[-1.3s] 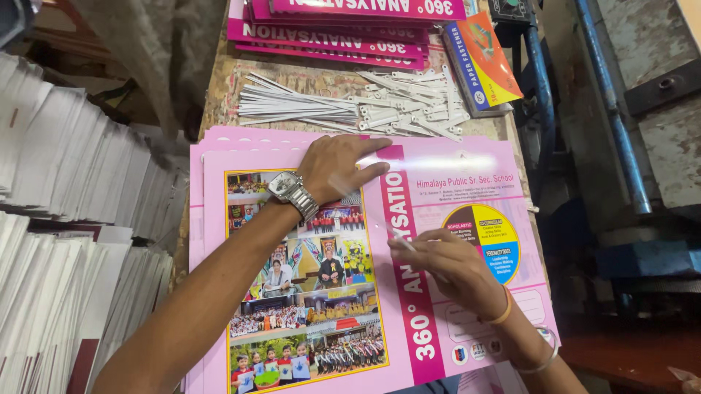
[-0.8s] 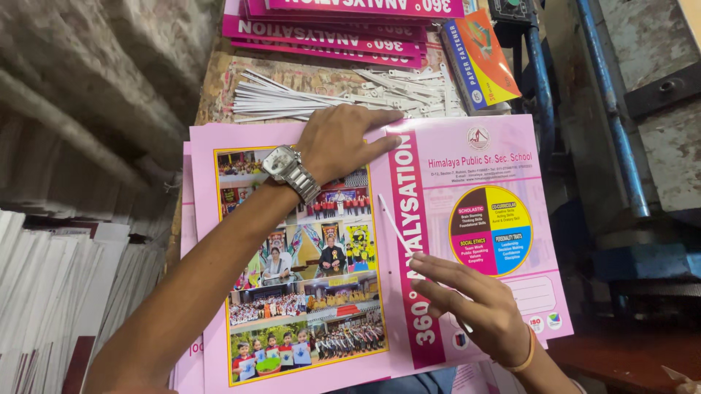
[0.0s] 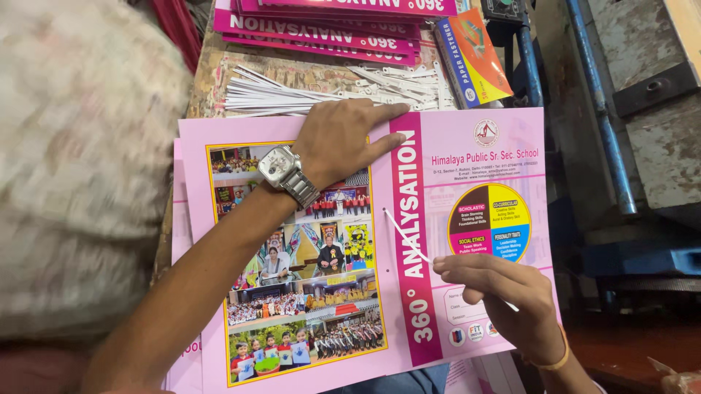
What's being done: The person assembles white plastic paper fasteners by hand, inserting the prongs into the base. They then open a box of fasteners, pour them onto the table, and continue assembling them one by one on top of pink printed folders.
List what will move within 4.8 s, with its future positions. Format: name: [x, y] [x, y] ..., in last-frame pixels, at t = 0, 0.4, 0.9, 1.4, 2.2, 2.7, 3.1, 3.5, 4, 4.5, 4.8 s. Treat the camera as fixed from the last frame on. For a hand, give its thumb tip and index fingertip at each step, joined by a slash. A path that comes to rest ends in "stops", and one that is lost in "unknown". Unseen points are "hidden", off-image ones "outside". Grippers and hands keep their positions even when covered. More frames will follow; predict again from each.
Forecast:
pink printed school folder: [378, 250] [376, 251] [374, 248] [375, 247] [372, 251] [397, 248] [662, 226] [571, 202] [390, 274] [377, 263] [366, 270]
white fastener prong strip: [427, 259] [426, 248] [418, 224] [394, 260] [410, 241] [413, 238] [516, 182] [465, 230] [413, 278] [401, 262] [391, 286]
left hand: [403, 141]/[402, 109] [405, 141]/[405, 106] [407, 141]/[407, 106] [411, 137]/[411, 101] [407, 132]/[401, 104] [440, 113]/[441, 77] [623, 9]/outside [642, 40]/outside [384, 221]/[367, 194] [371, 193]/[376, 188] [379, 187]/[379, 184]
right hand: [476, 282]/[448, 267] [472, 260]/[449, 254] [451, 257]/[430, 243] [421, 311]/[391, 265] [408, 277]/[416, 271] [420, 267]/[429, 253] [542, 196]/[556, 179] [482, 240]/[480, 225] [435, 285]/[426, 270] [544, 300]/[532, 279] [423, 321]/[426, 269]

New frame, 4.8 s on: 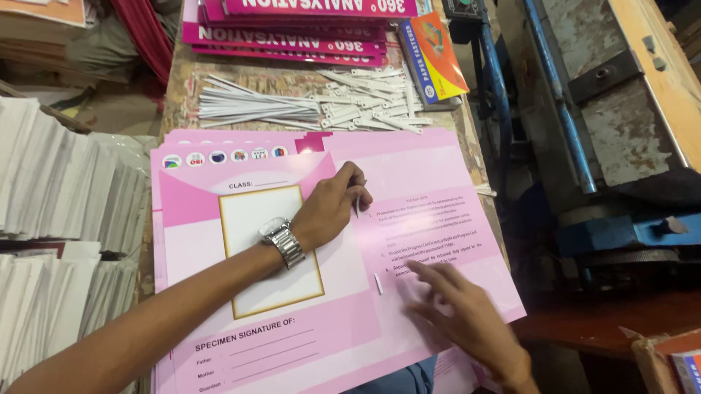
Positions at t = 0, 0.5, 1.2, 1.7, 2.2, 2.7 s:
white fastener prong strip: [377, 282] [372, 279] [378, 269] [372, 268] [370, 258] [368, 256]
white plastic fastener base: hidden hidden hidden hidden [404, 125] [401, 151]
left hand: [359, 189]/[359, 186] [363, 200]/[360, 196] [360, 230]/[359, 228] [362, 246]/[362, 239] [371, 234]/[364, 228] [365, 240]/[361, 230]
right hand: [408, 313]/[408, 264] [385, 307]/[371, 296] [392, 268]/[392, 259] [372, 247]/[374, 239] [395, 127]/[401, 120] [402, 149]/[406, 136]

